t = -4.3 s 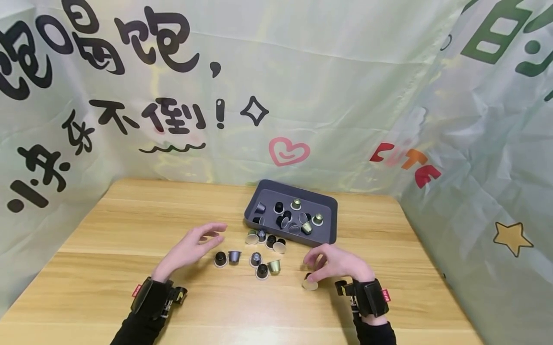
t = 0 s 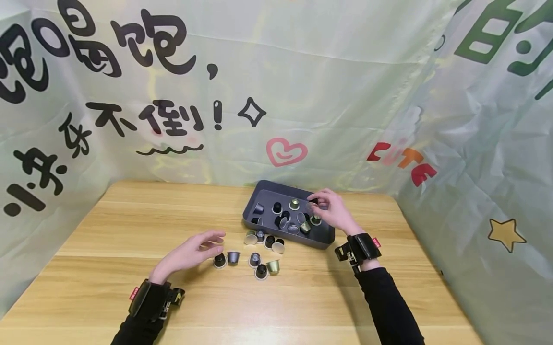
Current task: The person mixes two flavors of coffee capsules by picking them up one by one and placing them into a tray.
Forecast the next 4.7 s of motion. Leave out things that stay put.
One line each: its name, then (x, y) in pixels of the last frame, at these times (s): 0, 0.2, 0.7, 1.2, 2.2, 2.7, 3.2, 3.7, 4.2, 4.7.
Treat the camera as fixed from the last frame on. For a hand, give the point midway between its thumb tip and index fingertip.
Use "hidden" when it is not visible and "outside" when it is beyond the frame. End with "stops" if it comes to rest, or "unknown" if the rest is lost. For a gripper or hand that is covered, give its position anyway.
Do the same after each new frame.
left hand: (227, 243) (227, 243) (226, 242) (225, 242) (228, 254) (228, 257) (227, 261) stops
right hand: (314, 205) (315, 202) (318, 200) (319, 202) (315, 206) (308, 208) (303, 221) (302, 225) stops

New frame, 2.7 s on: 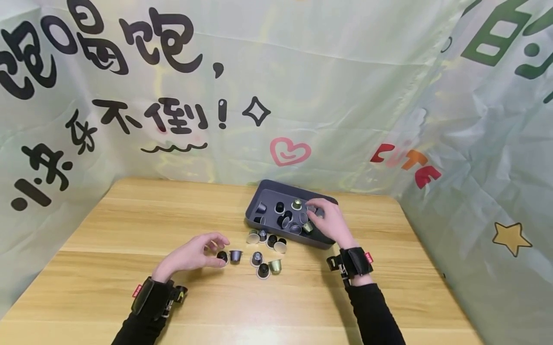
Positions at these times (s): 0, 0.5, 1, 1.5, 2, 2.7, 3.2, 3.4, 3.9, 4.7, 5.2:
black coffee capsule: (222, 257) (222, 257) (222, 257) (222, 259) (222, 258) (222, 258) (222, 254) (222, 253) (222, 248) (234, 222) (248, 208)
left hand: (230, 256) (230, 260) (229, 260) (227, 262) (227, 263) (227, 261) (227, 259) (227, 258) (229, 252) (241, 224) (256, 210)
right hand: (311, 209) (306, 221) (305, 225) (303, 226) (304, 227) (303, 228) (302, 228) stops

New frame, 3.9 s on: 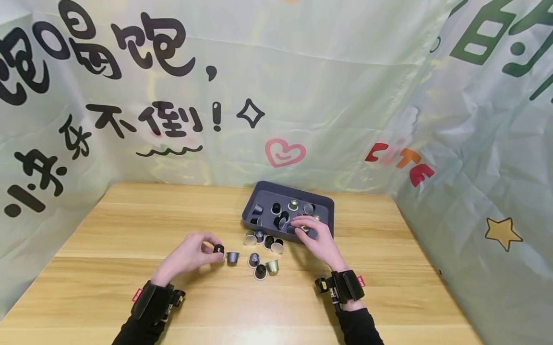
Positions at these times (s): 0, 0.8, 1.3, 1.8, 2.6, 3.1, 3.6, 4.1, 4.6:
black coffee capsule: (219, 250) (230, 224) (244, 209) (258, 200) (270, 198) stops
left hand: (225, 254) (238, 226) (252, 211) (266, 201) (265, 202) (252, 213) (240, 232) (243, 242) (244, 244)
right hand: (298, 229) (296, 230) (294, 231) (293, 233) (294, 233) (290, 237) (286, 246) (282, 260) (280, 265)

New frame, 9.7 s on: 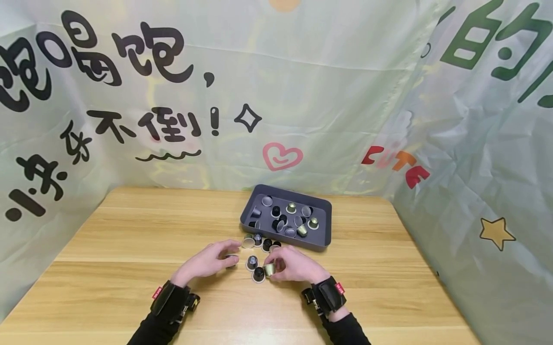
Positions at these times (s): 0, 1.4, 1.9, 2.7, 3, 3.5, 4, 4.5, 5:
green metallic coffee capsule: (270, 269) (313, 224) (314, 230) (312, 233) (312, 233) (313, 234) hidden hidden hidden
right hand: (272, 276) (315, 226) (317, 231) (318, 226) (317, 226) (314, 228) (311, 230) (307, 233) (303, 236)

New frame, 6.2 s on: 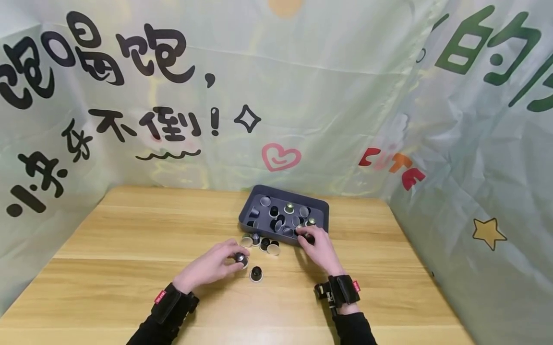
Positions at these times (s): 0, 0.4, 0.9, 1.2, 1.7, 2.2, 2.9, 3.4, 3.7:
gray metallic coffee capsule: (241, 260) (250, 231) (271, 210) stops
left hand: (250, 262) (262, 235) (263, 214) (246, 227) (225, 271) (219, 280) (217, 278) (217, 276) (220, 267)

